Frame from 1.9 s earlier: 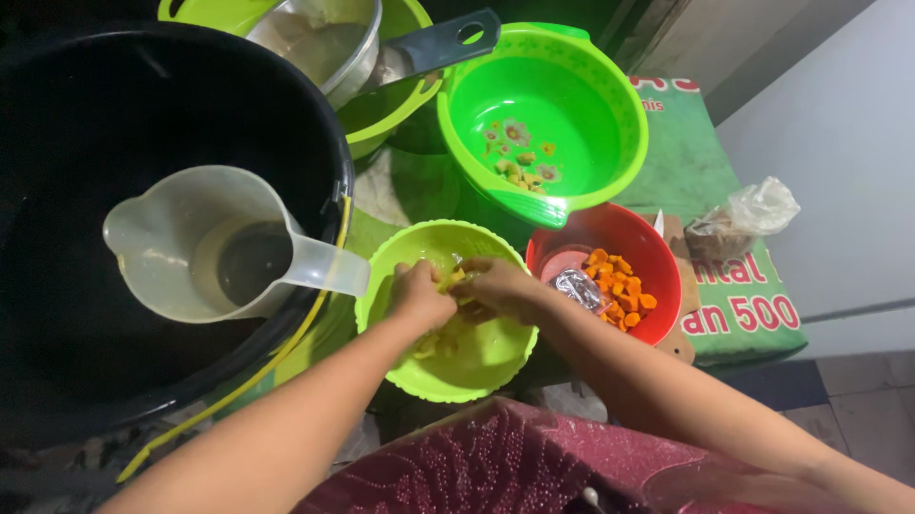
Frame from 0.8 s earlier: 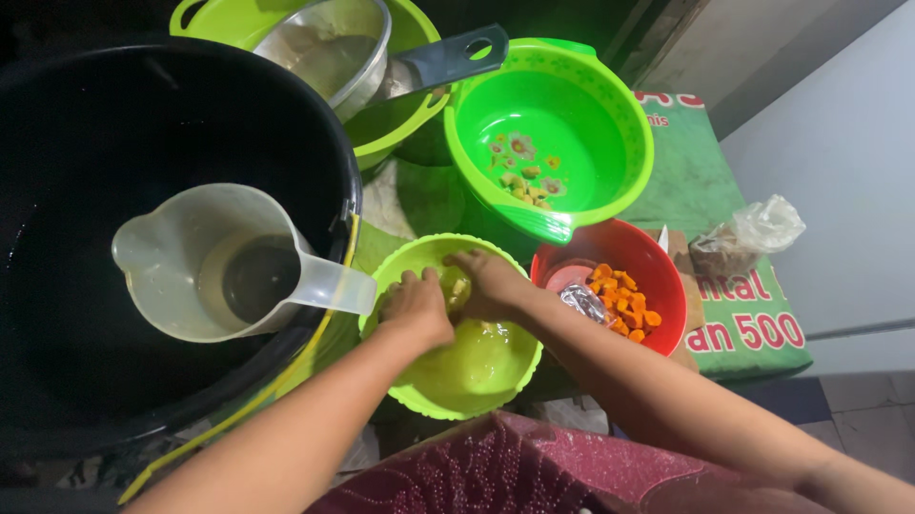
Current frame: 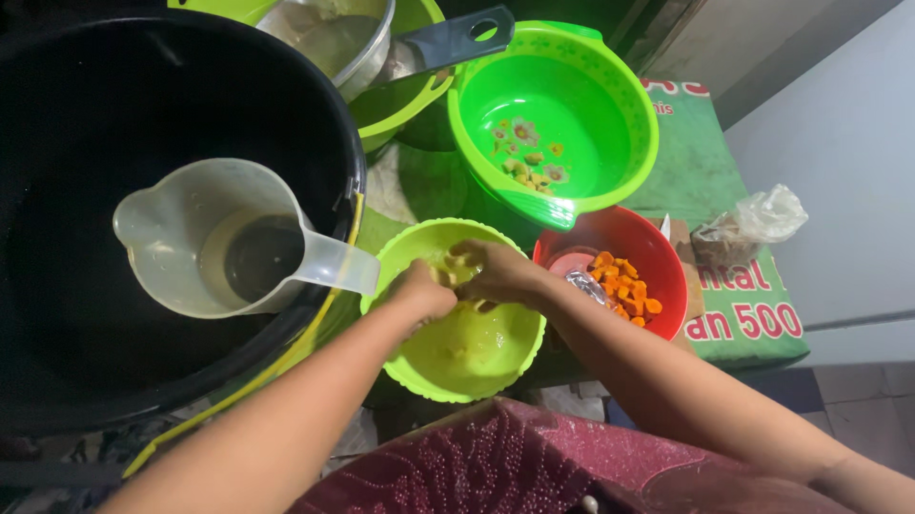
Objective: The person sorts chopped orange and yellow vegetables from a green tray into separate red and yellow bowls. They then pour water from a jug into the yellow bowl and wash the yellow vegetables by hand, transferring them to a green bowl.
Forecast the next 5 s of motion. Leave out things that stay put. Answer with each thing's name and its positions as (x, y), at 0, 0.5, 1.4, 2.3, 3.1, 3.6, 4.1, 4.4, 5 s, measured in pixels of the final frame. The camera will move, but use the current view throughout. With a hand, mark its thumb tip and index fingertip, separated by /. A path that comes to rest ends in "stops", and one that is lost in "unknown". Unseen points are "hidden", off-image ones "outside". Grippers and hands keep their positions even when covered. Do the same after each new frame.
handful of chopped yellow vegetable pieces: (457, 270) (461, 276) (469, 288) (483, 280) (516, 166) (514, 190) (517, 169) stops
left hand: (448, 302)/(428, 275) (432, 341)/(431, 291) (464, 293)/(469, 273) (486, 279)/(488, 273) (525, 130)/(539, 145) (518, 139)/(519, 157) (471, 206)/(473, 209) (444, 315)/(433, 284) (427, 346)/(430, 340)
right hand: (459, 300)/(451, 254) (456, 352)/(436, 289) (475, 310)/(459, 278) (473, 300)/(466, 270) (528, 171)/(513, 155) (541, 146)/(525, 162) (504, 193)/(494, 195) (452, 313)/(442, 276) (439, 347)/(441, 330)

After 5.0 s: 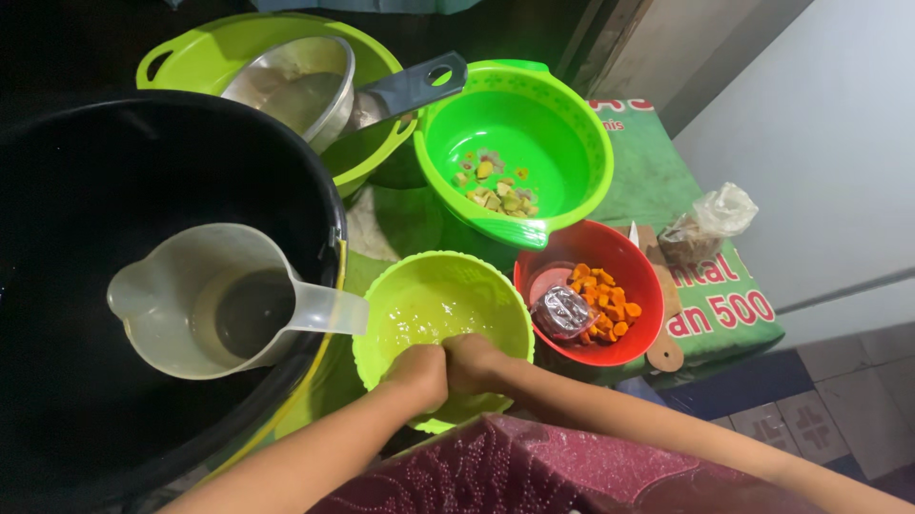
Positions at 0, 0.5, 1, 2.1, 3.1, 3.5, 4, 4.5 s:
small foil-wrapped packet: (562, 311) (562, 311) (562, 311) (562, 311) (550, 306) (560, 289) (544, 285) (665, 271)
left hand: (433, 379)/(434, 372) (442, 322)/(441, 314) (468, 251)/(469, 223) (471, 226)/(468, 202) (430, 305)/(431, 289) (422, 311)/(425, 296) (471, 295)/(474, 280) (529, 289)/(529, 278)
right hand: (445, 379)/(444, 361) (454, 320)/(450, 316) (498, 210)/(501, 201) (512, 198)/(513, 196) (553, 319)/(560, 286) (558, 284)/(575, 271) (561, 273)/(563, 274) (675, 273)/(665, 276)

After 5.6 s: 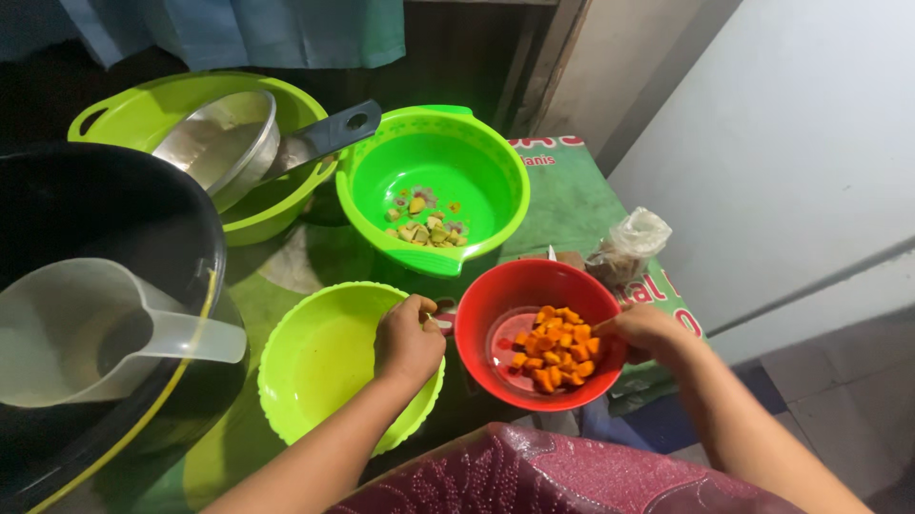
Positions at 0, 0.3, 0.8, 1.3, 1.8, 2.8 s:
red plastic bowl: (539, 334) (545, 319) (334, 297) (295, 317) (374, 307) (338, 298)
chopped orange vegetable pieces: (555, 348) (565, 333) (367, 302) (317, 416) stops
left hand: (432, 321)/(431, 310) (417, 318)/(420, 319) (307, 309)/(332, 309) (310, 308)/(334, 316) (315, 305)/(349, 312) (300, 321)/(332, 315)
right hand: (596, 328)/(601, 336) (618, 298)/(616, 304) (461, 270)/(446, 223) (446, 322)/(410, 276) (470, 307)/(473, 285) (130, 373)/(146, 303)

